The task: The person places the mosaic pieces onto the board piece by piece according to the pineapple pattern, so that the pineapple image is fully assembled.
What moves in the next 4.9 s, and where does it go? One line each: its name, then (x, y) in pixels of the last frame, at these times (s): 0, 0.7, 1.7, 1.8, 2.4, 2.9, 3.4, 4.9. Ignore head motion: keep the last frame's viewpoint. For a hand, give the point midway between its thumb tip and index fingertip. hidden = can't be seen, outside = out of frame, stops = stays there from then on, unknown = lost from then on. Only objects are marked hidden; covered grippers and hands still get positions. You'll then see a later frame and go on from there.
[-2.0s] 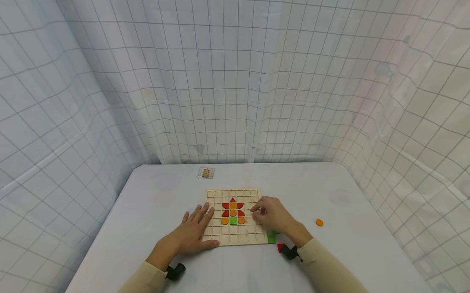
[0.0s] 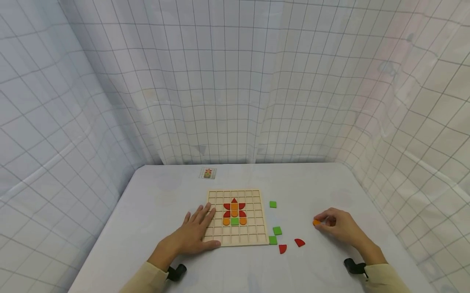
orange round tile: (316, 223) (289, 218) (245, 231) (242, 231) (236, 230) stops
right hand: (308, 223) (280, 221) (236, 231) (234, 232) (229, 233) (226, 232) (233, 227) (265, 205)

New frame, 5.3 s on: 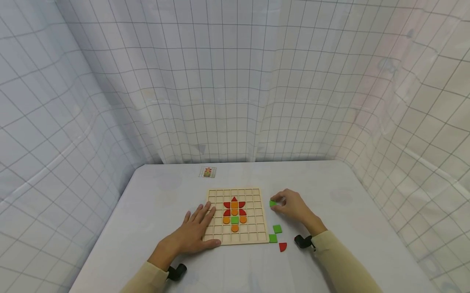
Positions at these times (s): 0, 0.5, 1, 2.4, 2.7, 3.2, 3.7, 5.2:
green square tile: (272, 203) (272, 204) (273, 204) (251, 228) (247, 230) stops
right hand: (264, 205) (264, 206) (264, 206) (243, 229) (240, 231) (236, 230) (237, 231) (263, 239)

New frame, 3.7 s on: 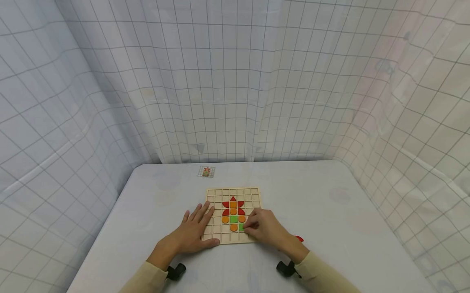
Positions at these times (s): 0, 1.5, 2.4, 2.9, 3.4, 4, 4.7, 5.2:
green square tile: hidden (272, 237) (272, 235) (263, 227) (255, 226) (241, 226) (228, 229) (226, 229)
right hand: (236, 230) (262, 238) (263, 235) (255, 229) (246, 226) (232, 228) (221, 229) (218, 230)

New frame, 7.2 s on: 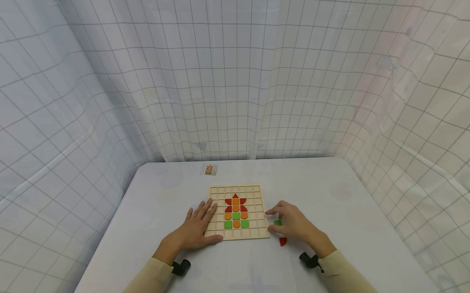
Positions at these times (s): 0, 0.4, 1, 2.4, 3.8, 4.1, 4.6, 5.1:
green square tile: (278, 223) (278, 223) (277, 224) (275, 223) (256, 229) (250, 231) (241, 233) (238, 233)
right hand: (260, 222) (267, 224) (269, 226) (266, 224) (248, 231) (242, 232) (234, 234) (230, 236)

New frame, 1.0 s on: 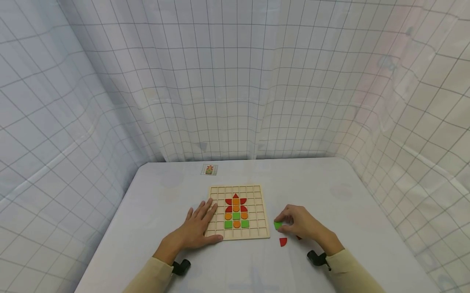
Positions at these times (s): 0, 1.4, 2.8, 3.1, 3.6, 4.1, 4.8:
green square tile: (278, 225) (275, 223) (257, 229) (250, 231) (241, 233) (238, 233) (236, 232)
right hand: (269, 226) (267, 225) (249, 231) (242, 232) (234, 234) stops

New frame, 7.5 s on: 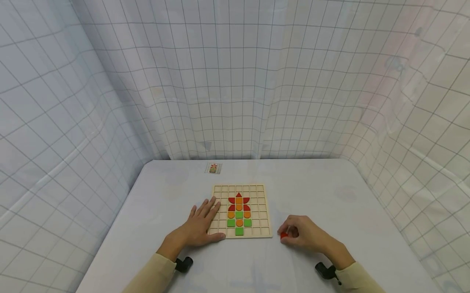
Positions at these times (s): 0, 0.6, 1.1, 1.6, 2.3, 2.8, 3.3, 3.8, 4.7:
red quarter-circle tile: (283, 235) (278, 228) (265, 226) (254, 231) (249, 233) stops
right hand: (272, 237) (268, 230) (255, 229) (243, 234) (240, 233) (238, 234) (249, 230) (270, 228) (290, 235)

